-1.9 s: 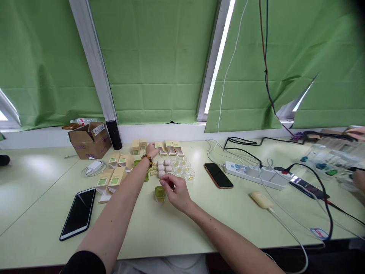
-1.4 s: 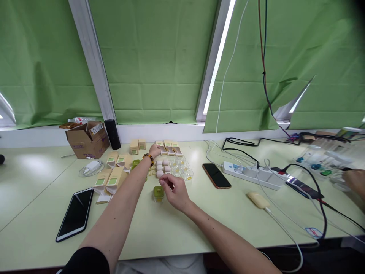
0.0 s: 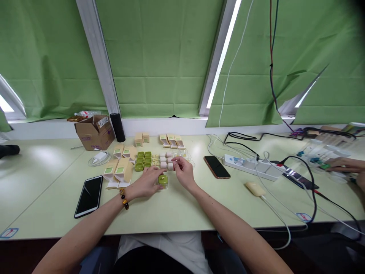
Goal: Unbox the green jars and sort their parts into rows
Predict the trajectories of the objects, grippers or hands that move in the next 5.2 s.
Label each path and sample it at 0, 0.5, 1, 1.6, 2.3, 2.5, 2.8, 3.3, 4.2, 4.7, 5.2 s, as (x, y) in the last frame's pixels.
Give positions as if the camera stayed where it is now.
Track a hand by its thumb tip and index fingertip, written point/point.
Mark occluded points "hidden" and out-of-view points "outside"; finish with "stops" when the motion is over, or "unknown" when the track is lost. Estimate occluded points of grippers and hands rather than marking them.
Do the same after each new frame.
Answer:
clear plastic jar base: (163, 184) (165, 163) (165, 170) (168, 164) (164, 165) (164, 165) (164, 166) (167, 163) (191, 173) stops
green jar lid: (163, 180) (162, 160) (163, 166) (167, 159) (164, 161) (163, 162) (160, 166) (147, 159) (151, 162) stops
left hand: (163, 188)/(168, 173) (162, 160)/(164, 163) (162, 166)/(161, 162) (157, 165)/(160, 159) (156, 163)/(158, 160) (158, 163)/(162, 163) (157, 162)/(162, 162) (147, 156)/(149, 158) (151, 160)/(153, 160) stops
right hand: (174, 161)/(172, 162) (170, 165)/(170, 159) (160, 173)/(165, 161) (174, 159)/(169, 158) (169, 164)/(168, 158) (164, 169)/(166, 159) (164, 172)/(163, 162) (166, 169)/(169, 158) (187, 179)/(193, 177) (194, 182)/(195, 176) (193, 179)/(195, 175)

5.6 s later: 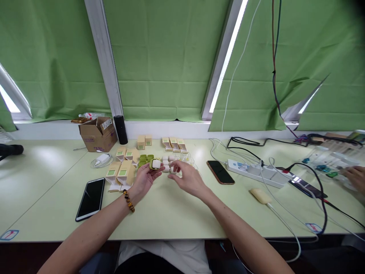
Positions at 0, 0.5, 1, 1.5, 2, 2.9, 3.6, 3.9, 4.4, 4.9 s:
green jar lid: (153, 164) (156, 169) (158, 169) (162, 168) (164, 164) hidden (163, 165) (163, 162) (168, 159) (180, 152)
white inner jar cup: (156, 164) (159, 169) (159, 169) (162, 166) (160, 166) (161, 169) (158, 165) (154, 161) (148, 156) (159, 163)
left hand: (155, 164)/(157, 163) (160, 169)/(161, 165) (161, 170)/(164, 166) (156, 170)/(161, 158) (159, 170)/(162, 160) (159, 171)/(165, 163) (156, 168)/(159, 161) (153, 163)/(153, 158) (147, 156)/(148, 153) (159, 166)/(156, 156)
right hand: (170, 174)/(171, 166) (162, 174)/(158, 163) (161, 174)/(159, 162) (160, 174)/(163, 163) (162, 169)/(161, 160) (163, 167)/(158, 159) (160, 171)/(158, 159) (162, 167)/(162, 157) (167, 162)/(169, 154) (179, 154)/(182, 147)

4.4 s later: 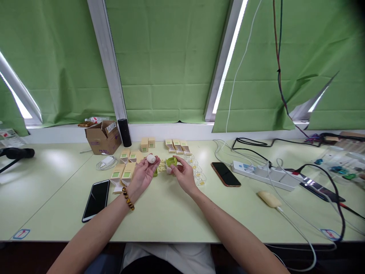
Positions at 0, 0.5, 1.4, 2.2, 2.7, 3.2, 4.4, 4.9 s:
green jar lid: (172, 161) (184, 154) (183, 154) (172, 162) (166, 168) stops
white inner jar cup: (151, 158) (162, 165) (171, 177) (169, 179) stops
left hand: (150, 158)/(151, 156) (162, 168)/(159, 159) (171, 179)/(173, 176) (154, 162)/(155, 165) (162, 172)/(162, 164) (162, 173)/(163, 164) (159, 169)/(160, 168) (159, 170)/(159, 172)
right hand: (171, 164)/(172, 156) (183, 156)/(185, 149) (181, 156)/(185, 149) (172, 167)/(174, 156) (166, 174)/(168, 162) (173, 168)/(165, 162) (166, 171)/(165, 163) (164, 174)/(163, 163)

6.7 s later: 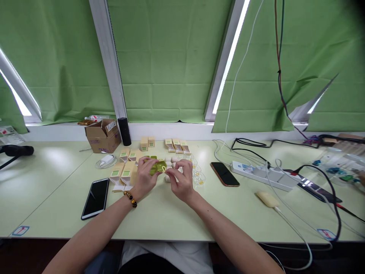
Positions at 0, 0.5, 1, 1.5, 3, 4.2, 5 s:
green jar lid: (160, 167) (153, 157) (148, 156) (148, 157) (150, 167) (155, 180) (154, 181)
left hand: (160, 170)/(160, 161) (152, 159)/(150, 157) (144, 154)/(149, 158) (144, 156)/(148, 158) (155, 166)/(155, 168) (151, 183)/(151, 184) (148, 173)/(150, 172)
right hand: (171, 171)/(166, 172) (171, 165)/(169, 167) (168, 169)/(165, 171) (167, 171)/(164, 171) (173, 167)/(171, 169) (174, 178)/(170, 175) (173, 178)/(170, 173)

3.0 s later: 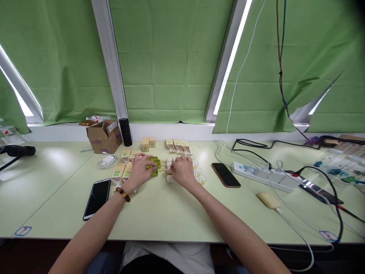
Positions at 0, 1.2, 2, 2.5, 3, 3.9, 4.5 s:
green jar lid: (152, 167) (156, 180) stops
small cream carton with green label: (145, 145) (145, 145) (145, 145) (145, 145) (145, 145) (150, 140) (166, 161)
left hand: (156, 167)/(156, 168) (152, 183)/(152, 185) (149, 174)/(151, 173) (146, 165)/(148, 167) (143, 153)/(144, 149) (155, 146)/(154, 142) (160, 159)/(160, 154)
right hand: (174, 168)/(172, 170) (175, 178)/(171, 176) (174, 179)/(171, 174) (175, 175)/(175, 174) (165, 193)/(169, 193) (166, 191)/(170, 192) (169, 175)/(175, 156)

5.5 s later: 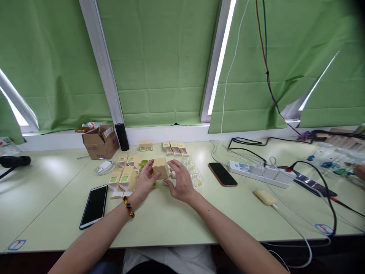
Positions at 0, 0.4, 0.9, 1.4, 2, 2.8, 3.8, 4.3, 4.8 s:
small cream carton with green label: (160, 169) (159, 167) (163, 173) (163, 171) (162, 171) (160, 170) (161, 172) (152, 167) (148, 160)
clear jar with green lid: hidden hidden hidden hidden hidden hidden hidden (167, 167) (167, 187)
left hand: (160, 172)/(156, 160) (158, 170)/(156, 161) (158, 178)/(162, 170) (159, 177)/(165, 171) (159, 178)/(158, 167) (158, 176)/(158, 160) (158, 178)/(167, 167) (151, 172)/(159, 159) (147, 168)/(143, 155)
right hand: (167, 179)/(168, 163) (173, 172)/(173, 160) (167, 179)/(167, 162) (168, 181)/(166, 163) (174, 171)/(178, 158) (179, 169)/(170, 164) (169, 173)/(167, 171) (173, 165)/(176, 168) (167, 181)/(170, 183)

